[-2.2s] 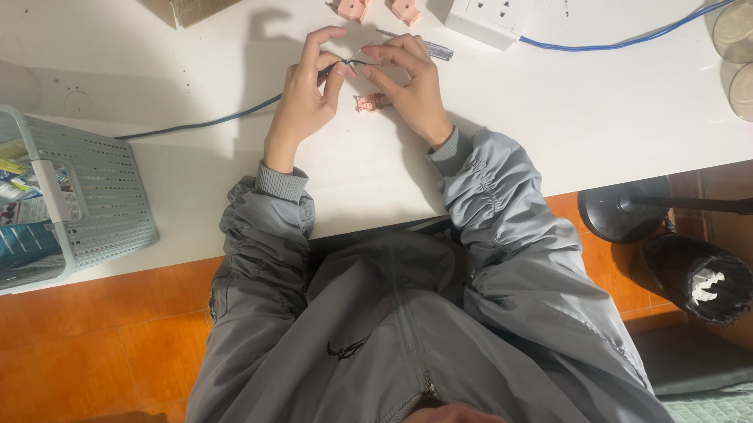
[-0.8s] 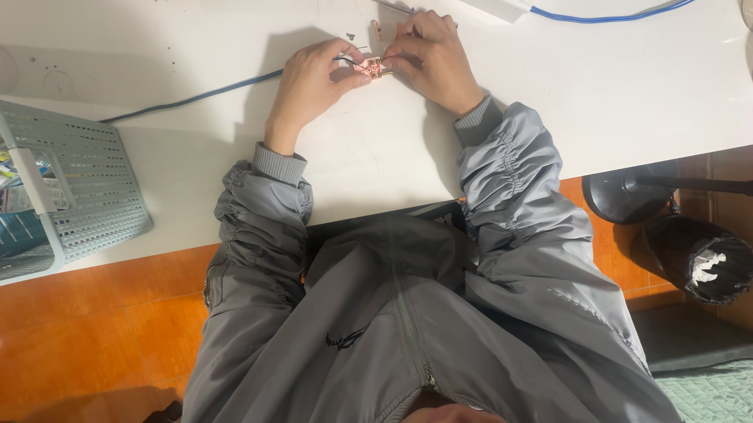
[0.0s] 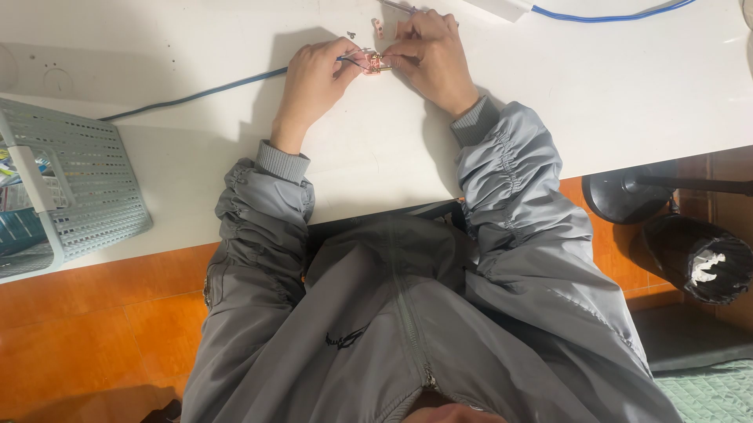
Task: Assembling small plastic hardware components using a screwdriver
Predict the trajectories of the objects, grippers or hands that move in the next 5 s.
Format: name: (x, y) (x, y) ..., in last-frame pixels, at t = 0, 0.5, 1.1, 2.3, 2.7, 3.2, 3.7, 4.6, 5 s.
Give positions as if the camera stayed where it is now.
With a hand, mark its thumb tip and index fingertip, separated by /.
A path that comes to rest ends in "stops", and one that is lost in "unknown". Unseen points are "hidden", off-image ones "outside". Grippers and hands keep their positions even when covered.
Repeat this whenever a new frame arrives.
left hand: (361, 63)/(359, 63) (361, 55)/(364, 61) (364, 52)/(366, 61) (354, 57)/(349, 71) (357, 59)/(356, 62) (362, 79)/(360, 50) (358, 72)/(365, 57) (353, 71)/(368, 58) (359, 71)/(360, 57)

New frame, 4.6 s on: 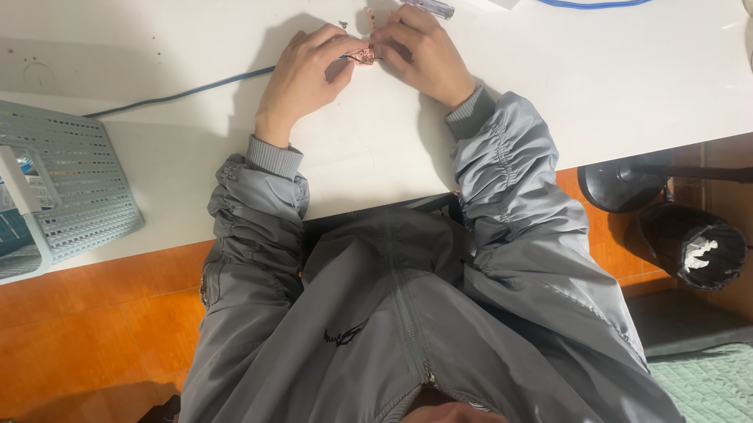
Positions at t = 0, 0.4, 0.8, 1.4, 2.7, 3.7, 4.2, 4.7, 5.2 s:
left hand: (347, 63)/(363, 48) (354, 63)/(355, 48) (350, 66)/(349, 54) (351, 68)/(354, 51) (353, 63)/(347, 56) (361, 58)/(356, 58) (362, 49)/(362, 59) (364, 65)/(359, 61) (363, 62)/(357, 62)
right hand: (376, 43)/(374, 40) (362, 46)/(367, 42) (366, 51)/(367, 45) (362, 49)/(371, 39) (362, 48)/(373, 43) (374, 61)/(376, 54) (369, 58)/(373, 51) (376, 60)/(375, 55) (377, 59)/(377, 57)

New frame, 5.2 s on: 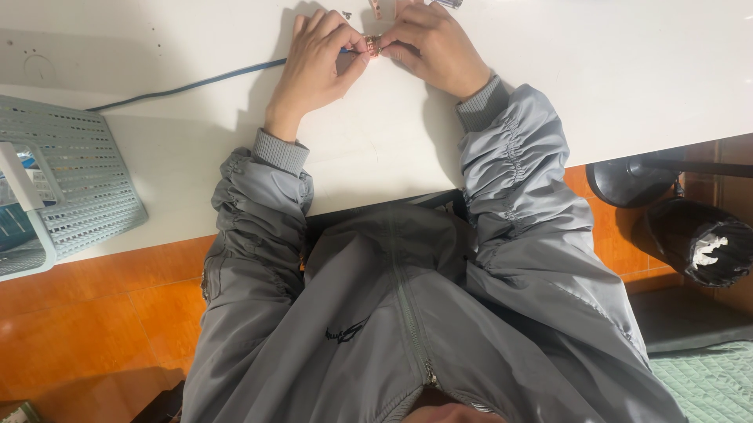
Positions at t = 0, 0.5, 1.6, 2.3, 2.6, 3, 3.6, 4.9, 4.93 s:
pink plug base with metal prongs: (372, 46) (369, 46) (365, 48) (365, 50) (367, 50) (361, 49) (356, 46) (365, 52) (365, 52)
clear-handled screwdriver: (447, 2) (447, 2) (447, 2) (447, 2) (447, 2) (447, 2) (447, 2) outside outside
left hand: (366, 53)/(360, 53) (364, 53)/(359, 53) (369, 57)/(367, 33) (357, 59)/(365, 41) (357, 59)/(366, 42) (356, 60)/(366, 33) (358, 61)/(359, 21) (380, 24)/(369, 4) (381, 21)/(369, 7)
right hand: (380, 49)/(380, 47) (375, 53)/(376, 50) (380, 50)/(377, 42) (373, 53)/(373, 47) (370, 57)/(373, 47) (370, 57)/(371, 46) (365, 57)/(375, 45) (441, 2)/outside (441, 4)/outside

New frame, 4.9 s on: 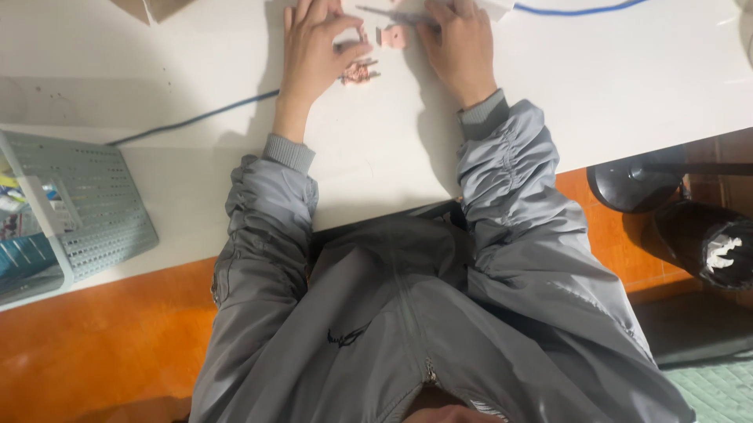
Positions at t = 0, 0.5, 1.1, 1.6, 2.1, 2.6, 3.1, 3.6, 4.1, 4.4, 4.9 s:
pink plug cover: (393, 36) (393, 36) (393, 36) (393, 36) (393, 36) (393, 36) (393, 36) (393, 36) (392, 34) (378, 39) (357, 72)
clear-handled screwdriver: (400, 15) (374, 23) (300, 45) (278, 52) (271, 53) (257, 65) (241, 81) (278, 66) (425, 27) (391, 36) (372, 54)
left hand: (371, 46)/(359, 33) (370, 72)/(360, 57) (368, 80)/(352, 70) (368, 80)/(354, 70) (367, 79)/(353, 70) (361, 79)/(352, 66) (364, 80)/(352, 67) (364, 83)/(355, 69) (324, 41)/(318, 43) (342, 42)/(329, 46) (339, 41)/(330, 46)
right hand: (426, 26)/(426, 8) outside (383, 31)/(380, 3) (382, 34)/(377, 9) (375, 39)/(371, 6) (352, 48)/(350, 23) (361, 44)/(351, 20) (371, 36)/(368, 12) (398, 40)/(405, 2) (380, 55)/(386, 31) (366, 82)/(367, 60)

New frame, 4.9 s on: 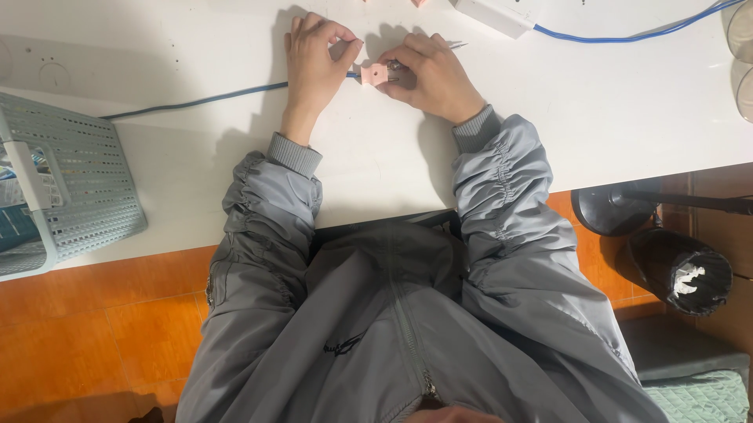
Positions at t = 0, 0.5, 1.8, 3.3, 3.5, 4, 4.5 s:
pink plug base with metal prongs: (376, 76) (377, 75) (380, 61) (357, 15) (367, 20) (372, 22) (372, 30)
pink plug cover: (374, 74) (375, 72) (377, 59) (357, 16) (367, 21) (372, 26) (372, 33)
clear-handled screwdriver: (421, 59) (421, 58) (418, 53) (395, 42) (400, 39) (401, 43) (408, 29)
dark blue cable: (229, 94) (225, 94) (219, 99) (215, 101) (217, 105) (217, 109) (224, 114)
left hand: (359, 42)/(350, 45) (369, 64)/(366, 62) (379, 67)/(385, 48) (358, 30)/(356, 19) (370, 37)/(373, 30) (372, 39)/(378, 30) (361, 30)/(370, 36)
right hand: (382, 85)/(385, 64) (379, 86)/(389, 65) (379, 73)/(389, 47) (370, 38)/(368, 37) (378, 32)/(374, 31) (377, 36)/(374, 32) (377, 34)/(385, 15)

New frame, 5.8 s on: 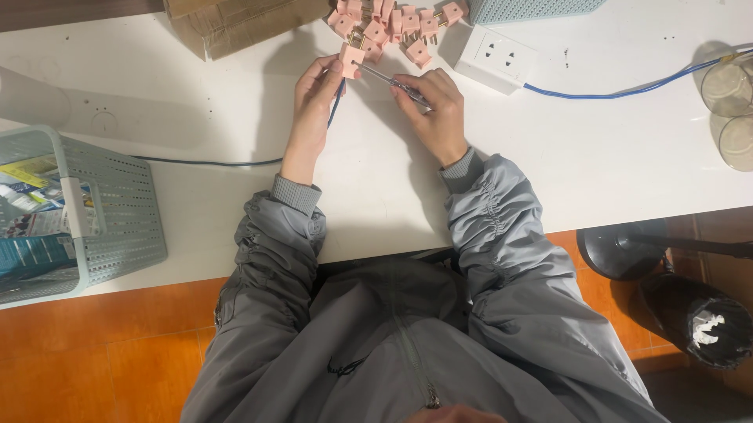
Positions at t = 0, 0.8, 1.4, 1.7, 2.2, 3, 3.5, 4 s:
pink plug base with metal prongs: (351, 60) (365, 63) (366, 66) (365, 65) (367, 66) (365, 65) (364, 63) (357, 67)
pink plug cover: (352, 62) (366, 65) (367, 69) (367, 68) (368, 68) (366, 68) (365, 65) (358, 68)
left hand: (338, 64)/(346, 63) (359, 77)/(354, 76) (361, 80)/(355, 80) (361, 80)/(355, 80) (362, 80)/(356, 80) (360, 79)/(354, 79) (358, 78)/(352, 78) (353, 77)/(350, 78)
right hand: (395, 88)/(396, 79) (403, 86)/(412, 80) (404, 85)/(409, 80) (402, 88)/(408, 79) (405, 88)/(413, 80) (405, 84)/(403, 79) (402, 84)/(401, 75) (391, 95)/(397, 104)

